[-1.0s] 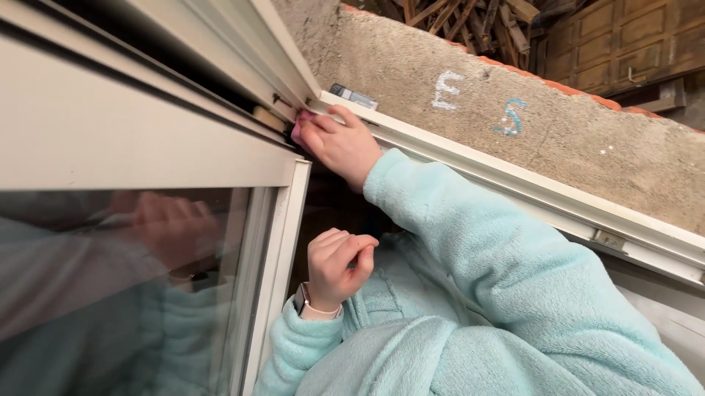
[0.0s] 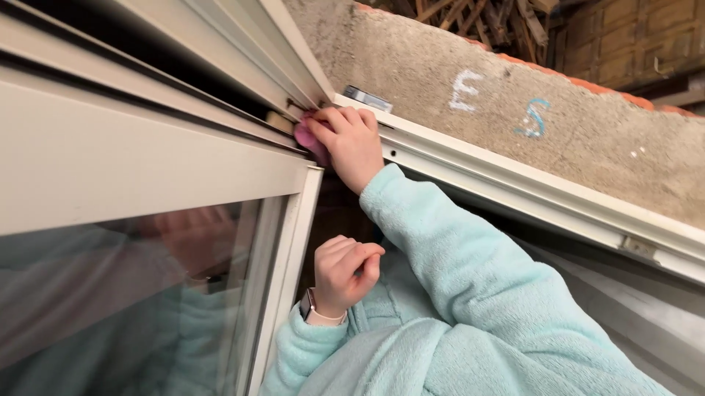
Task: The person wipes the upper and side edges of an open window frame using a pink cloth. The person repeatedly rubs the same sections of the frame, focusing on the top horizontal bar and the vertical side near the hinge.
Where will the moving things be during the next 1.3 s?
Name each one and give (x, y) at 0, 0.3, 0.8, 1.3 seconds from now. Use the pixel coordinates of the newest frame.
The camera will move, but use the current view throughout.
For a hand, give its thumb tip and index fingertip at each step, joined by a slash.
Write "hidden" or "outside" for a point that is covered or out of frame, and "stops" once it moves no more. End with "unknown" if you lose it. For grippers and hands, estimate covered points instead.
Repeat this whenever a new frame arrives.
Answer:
pink cleaning cloth: (311, 135) (299, 134) (319, 136) (412, 172)
left hand: (376, 253)/(382, 255) (376, 255)/(382, 257) (384, 246)/(387, 251) (427, 239)/(431, 243)
right hand: (308, 133)/(307, 122) (303, 126)/(291, 113) (311, 134)/(306, 121) (407, 171)/(402, 159)

